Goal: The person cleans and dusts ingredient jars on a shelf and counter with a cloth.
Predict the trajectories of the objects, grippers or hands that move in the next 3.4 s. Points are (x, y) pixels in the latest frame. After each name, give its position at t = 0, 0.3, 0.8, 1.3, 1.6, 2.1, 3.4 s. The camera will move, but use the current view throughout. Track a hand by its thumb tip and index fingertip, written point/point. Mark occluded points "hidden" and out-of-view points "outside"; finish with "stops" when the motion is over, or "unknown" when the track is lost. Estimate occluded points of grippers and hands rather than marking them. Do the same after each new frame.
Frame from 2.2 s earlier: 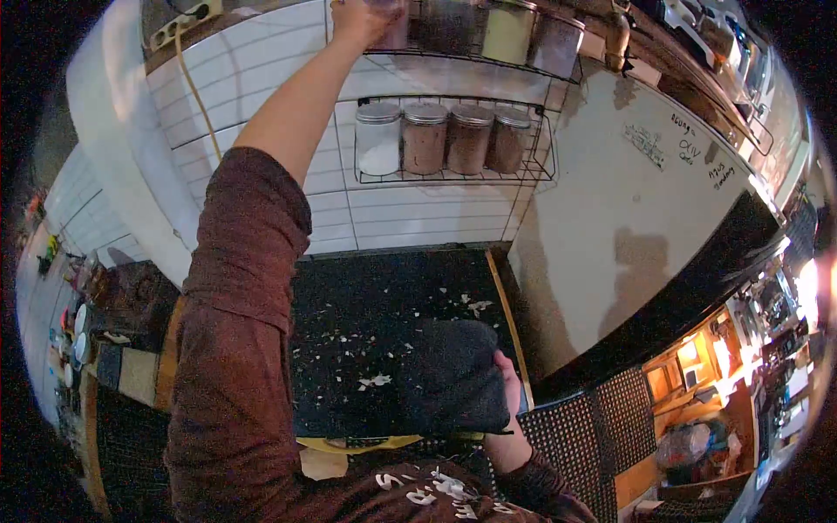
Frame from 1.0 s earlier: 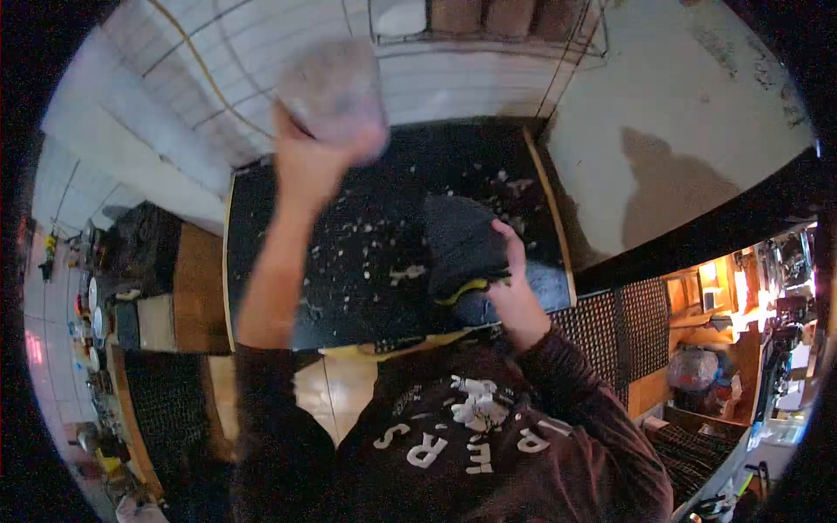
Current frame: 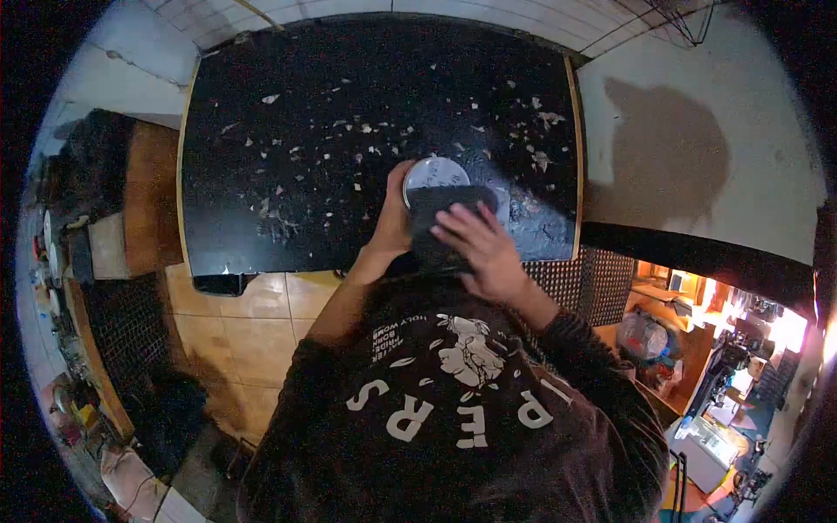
jar of pink powder with labeled silver lid: (435, 180) (437, 192) (431, 185) (432, 180) (428, 185) stops
dark gray cleaning cloth: (451, 225) (531, 203) (448, 211) (441, 212) (435, 179) (432, 153) (422, 140)
left hand: (439, 221)/(408, 164) (446, 220)/(408, 161) (440, 217)/(407, 167) (428, 192)/(415, 165) (434, 204)/(416, 167) (443, 209)/(417, 160) (449, 211)/(411, 162)
right hand: (461, 270)/(444, 224) (536, 200)/(535, 202) (454, 249)/(444, 204) (450, 263)/(429, 229) (436, 218)/(430, 179) (424, 186)/(439, 149) (419, 149)/(433, 131)

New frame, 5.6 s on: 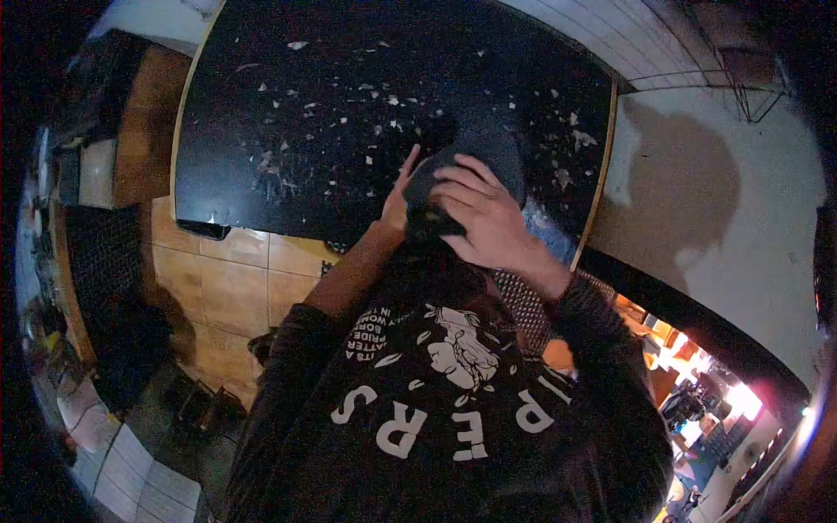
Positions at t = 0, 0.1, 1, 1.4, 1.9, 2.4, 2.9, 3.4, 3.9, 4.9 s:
jar of pink powder with labeled silver lid: hidden hidden (452, 174) (456, 175) (461, 177) hidden hidden hidden (470, 166) (469, 169)
dark gray cleaning cloth: (464, 180) (466, 171) (475, 211) (466, 192) (481, 208) (471, 177) (463, 196) (474, 180) (469, 218) (469, 209)
left hand: (452, 215)/(458, 169) (456, 208)/(459, 169) (459, 214)/(455, 157) (434, 228)/(451, 171) (457, 214)/(456, 157) (457, 214)/(455, 161) (455, 218)/(456, 167) (461, 210)/(459, 161) (451, 205)/(449, 157) (449, 196)/(449, 158)
right hand: (453, 218)/(452, 182) (460, 225)/(452, 191) (482, 283)/(452, 246) (460, 244)/(424, 198) (499, 273)/(466, 235) (445, 209)/(443, 138) (447, 251)/(438, 182) (455, 224)/(465, 153) (465, 279)/(462, 212) (444, 275)/(426, 220)

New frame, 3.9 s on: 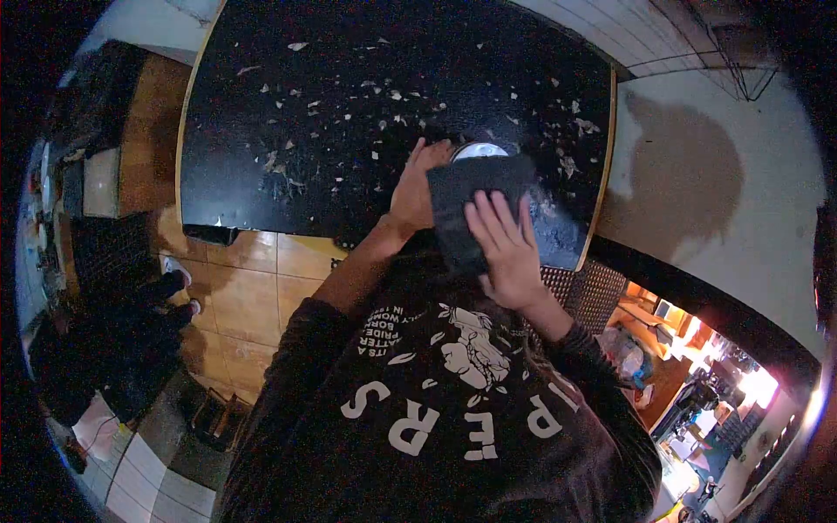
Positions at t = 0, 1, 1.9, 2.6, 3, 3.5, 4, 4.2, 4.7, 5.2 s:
jar of pink powder with labeled silver lid: (476, 157) (476, 159) hidden hidden (457, 179) (467, 176) (476, 174) (476, 176) (473, 168) hidden
dark gray cleaning cloth: (479, 207) (478, 198) (478, 167) (476, 182) (479, 159) (483, 168) (508, 138) (522, 187) (521, 158) (477, 174)
left hand: (459, 197)/(455, 149) (456, 187)/(455, 150) (446, 196)/(437, 154) (438, 189)/(435, 159) (467, 199)/(453, 151) (456, 193)/(452, 158) (468, 200)/(449, 146) (465, 202)/(449, 147) (463, 195)/(439, 142) (466, 187)/(455, 146)
right hand: (478, 270)/(472, 201) (456, 267)/(436, 210) (446, 211)/(429, 146) (437, 239)/(425, 196) (462, 176)/(479, 140) (448, 243)/(433, 218) (490, 146)/(485, 144) (523, 181)/(502, 165) (533, 151)/(515, 132) (429, 210)/(436, 147)

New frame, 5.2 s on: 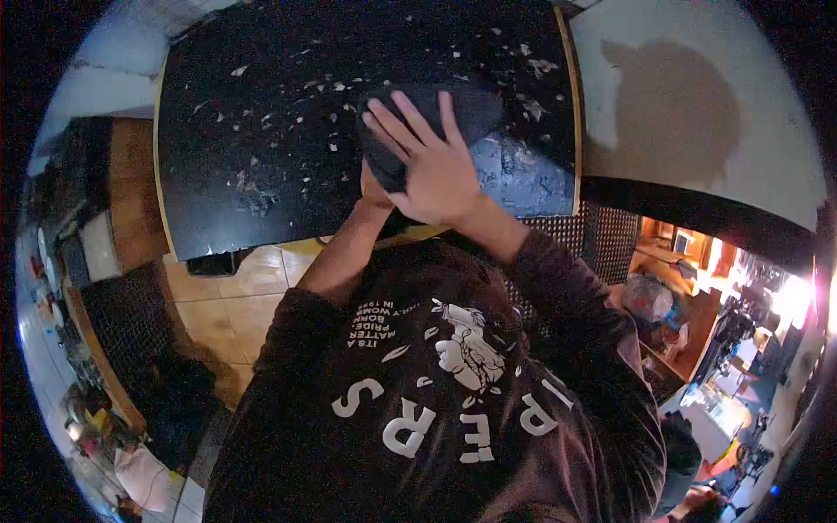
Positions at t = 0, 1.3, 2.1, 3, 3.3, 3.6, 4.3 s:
jar of pink powder with labeled silver lid: hidden (412, 127) (423, 132) (482, 91) (482, 91) (482, 91) (451, 111)
dark gray cleaning cloth: (424, 131) (458, 145) (492, 98) (532, 135) (512, 124) (465, 89) (439, 81)
left hand: (427, 152)/(407, 116) (423, 168)/(406, 125) (425, 164)/(403, 119) (527, 165)/(504, 118) (468, 143)/(439, 109) (417, 147)/(369, 93) (446, 151)/(388, 99)
right hand: (386, 181)/(373, 117) (462, 211)/(430, 151) (525, 77)/(493, 70) (593, 105)/(534, 79) (561, 89)/(509, 81) (446, 140)/(442, 69) (420, 96)/(420, 73)

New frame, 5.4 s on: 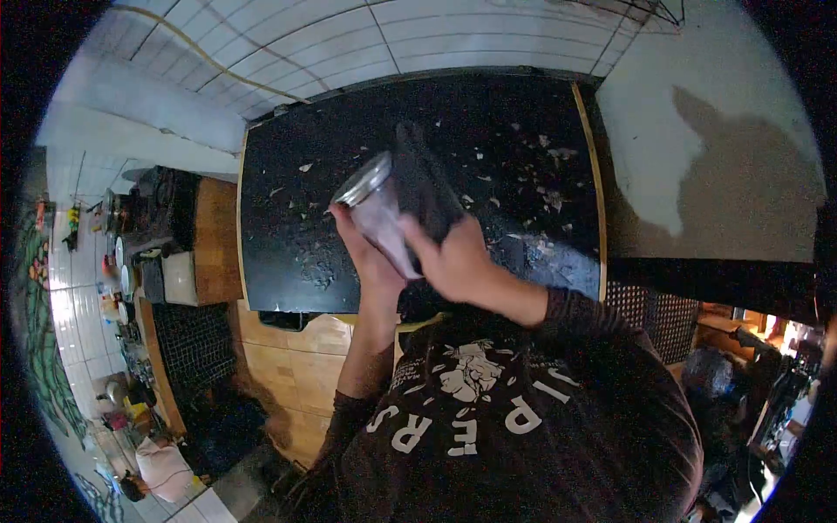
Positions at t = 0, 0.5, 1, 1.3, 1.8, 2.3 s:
jar of pink powder with labeled silver lid: (381, 217) (454, 234) (451, 228) (358, 174) (360, 176) (389, 182)
dark gray cleaning cloth: (428, 186) (435, 129) (472, 131) (433, 251) (473, 197) (488, 152)
left hand: (331, 204)/(378, 173) (422, 286)/(400, 206) (436, 304)/(392, 204) (350, 250)/(344, 186) (322, 228)/(336, 159) (361, 174)/(364, 135)
right hand: (405, 217)/(423, 172) (461, 99)/(429, 114) (517, 211)/(471, 179) (432, 333)/(400, 245) (461, 237)/(433, 182) (461, 202)/(447, 94)

